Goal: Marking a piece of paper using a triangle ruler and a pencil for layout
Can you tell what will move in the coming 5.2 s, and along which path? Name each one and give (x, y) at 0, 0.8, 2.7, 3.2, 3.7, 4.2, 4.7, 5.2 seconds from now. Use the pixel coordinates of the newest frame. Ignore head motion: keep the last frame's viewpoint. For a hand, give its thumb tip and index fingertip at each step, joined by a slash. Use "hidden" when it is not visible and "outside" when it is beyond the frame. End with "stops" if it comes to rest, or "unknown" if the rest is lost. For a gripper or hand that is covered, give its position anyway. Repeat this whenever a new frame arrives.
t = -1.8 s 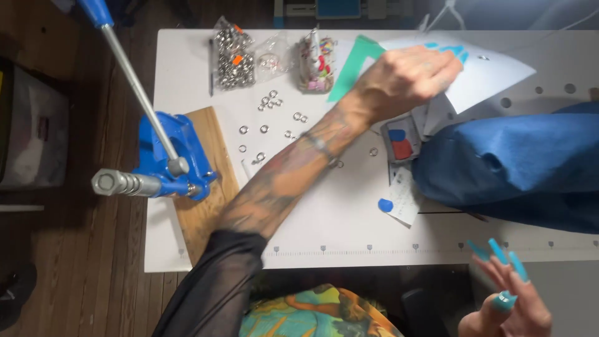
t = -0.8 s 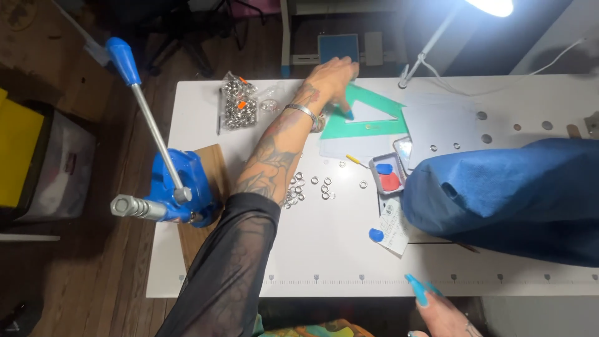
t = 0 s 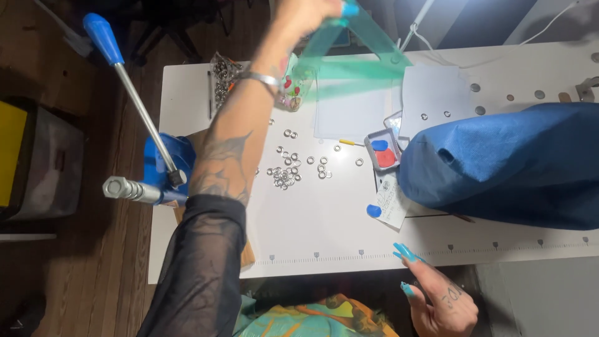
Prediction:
green triangle ruler: (348, 51) (322, 234) hidden (452, 294) (450, 318) (398, 298) (333, 281) (337, 275)
small white paper piece with ruled lines: (352, 110) (352, 110) (355, 108) (335, 229) (299, 245) (320, 219) (316, 209) (316, 209)
left hand: (347, 15)/(337, 8) (274, 237)/(267, 225) (350, 62)/(346, 65) (269, 228)/(283, 230) (296, 204)/(306, 205) (312, 255)/(326, 225) (300, 323)/(296, 292) (301, 314)/(307, 287)
right hand: (410, 283)/(407, 258) (368, 263)/(366, 217) unknown

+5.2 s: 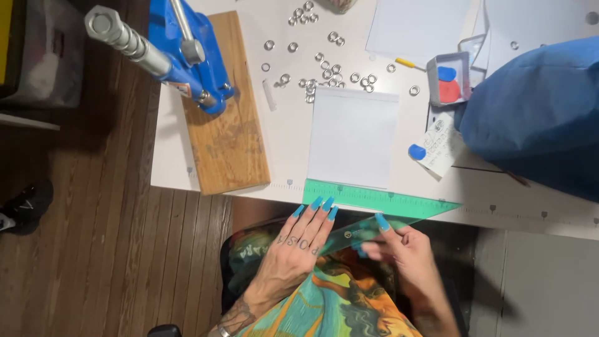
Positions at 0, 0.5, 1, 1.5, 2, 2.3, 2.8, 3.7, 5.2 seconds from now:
green triangle ruler: (360, 213) (357, 214) (359, 210) (360, 218) (358, 210) (357, 210) (353, 209) (346, 205) (348, 203)
small white paper piece with ruled lines: (353, 139) (353, 139) (353, 139) (353, 139) (353, 139) (353, 139) (354, 133) (345, 129) (345, 129)
brown pencil: (517, 179) (512, 184) (507, 189) (503, 194) (526, 211) (508, 212) (389, 180) (428, 189) (439, 186)
left hand: (318, 245)/(331, 219) (315, 245)/(330, 220) (334, 253)/(350, 227) (325, 248)/(347, 231) (325, 243)/(346, 223) (323, 243)/(344, 221) (323, 244)/(341, 223) (317, 238)/(335, 216) (308, 236)/(334, 214)
right hand: (383, 229)/(377, 238) (496, 170)/(499, 164) (514, 196)/(524, 170) (523, 216)/(528, 214) (503, 215)/(507, 204) (498, 214)/(487, 201) (376, 186)/(357, 166) (395, 197)/(398, 173) (403, 193)/(417, 167)

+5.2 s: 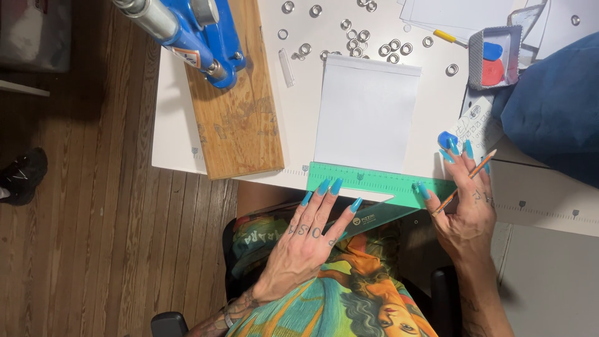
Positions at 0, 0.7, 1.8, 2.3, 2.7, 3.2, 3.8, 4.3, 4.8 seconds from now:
brown pencil: (464, 182) (464, 181) (464, 181) (466, 183) (431, 160) (400, 141) stops
right hand: (428, 189)/(447, 162) (424, 188)/(447, 160) (426, 188)/(449, 160) (422, 191)/(449, 161) (406, 153)/(396, 152) (379, 137)/(376, 160) stops

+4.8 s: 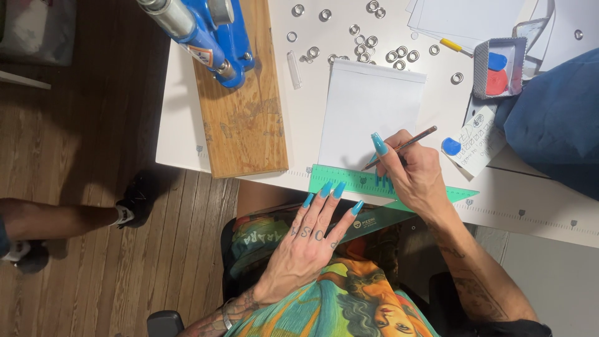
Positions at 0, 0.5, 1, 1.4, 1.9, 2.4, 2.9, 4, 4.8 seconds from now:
brown pencil: (401, 148) (399, 149) (398, 149) (398, 150) (399, 149) (402, 148) (419, 140) (456, 237) (453, 232)
left hand: (329, 234)/(354, 212) (330, 234)/(355, 211) (329, 235)/(354, 211) (330, 234)/(354, 211) (329, 234)/(354, 212) (330, 235)/(354, 212) (329, 234)/(355, 212) (333, 238)/(346, 220) (326, 235)/(333, 208)
right hand: (380, 144)/(380, 169) (380, 146)/(380, 161) (378, 147)/(379, 158) (379, 147)/(379, 160) (378, 147)/(379, 160) (381, 145)/(380, 169) (402, 129)/(401, 150) (440, 239)/(438, 210) (434, 235)/(438, 208)

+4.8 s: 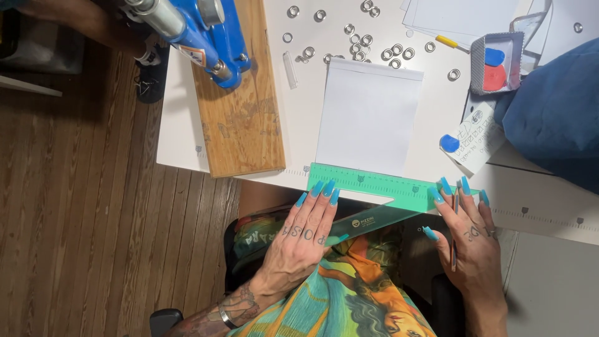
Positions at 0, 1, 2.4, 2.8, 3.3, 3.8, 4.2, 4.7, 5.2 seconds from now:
brown pencil: (455, 227) (457, 228) (445, 155) (425, 156) (420, 157) (423, 155) (419, 156) (420, 155) (426, 153)
right hand: (436, 231)/(439, 203) (437, 227)/(440, 202) (418, 146)/(410, 157) (399, 154)/(398, 162) (395, 155)/(397, 162) (396, 153)/(396, 161) (394, 153)/(395, 162) (395, 154)/(396, 163) (400, 149)/(398, 177)

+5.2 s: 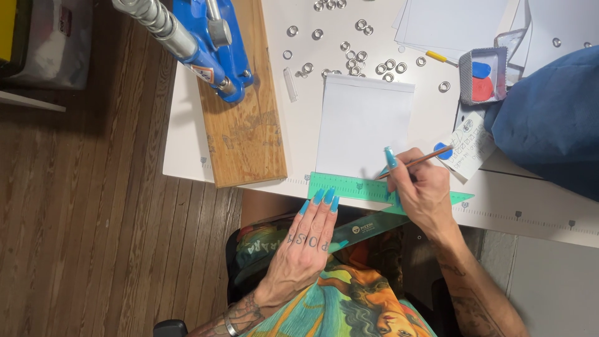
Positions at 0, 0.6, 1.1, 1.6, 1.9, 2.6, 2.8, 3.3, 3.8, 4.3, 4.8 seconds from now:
brown pencil: (416, 162) (427, 157) (389, 164) (386, 165) (382, 168) stops
right hand: (391, 159)/(390, 185) (419, 146)/(408, 154) (384, 154)/(375, 167) (377, 156)/(371, 168) (370, 160)/(366, 172) (370, 160)/(365, 173) (369, 160)/(365, 174) stops

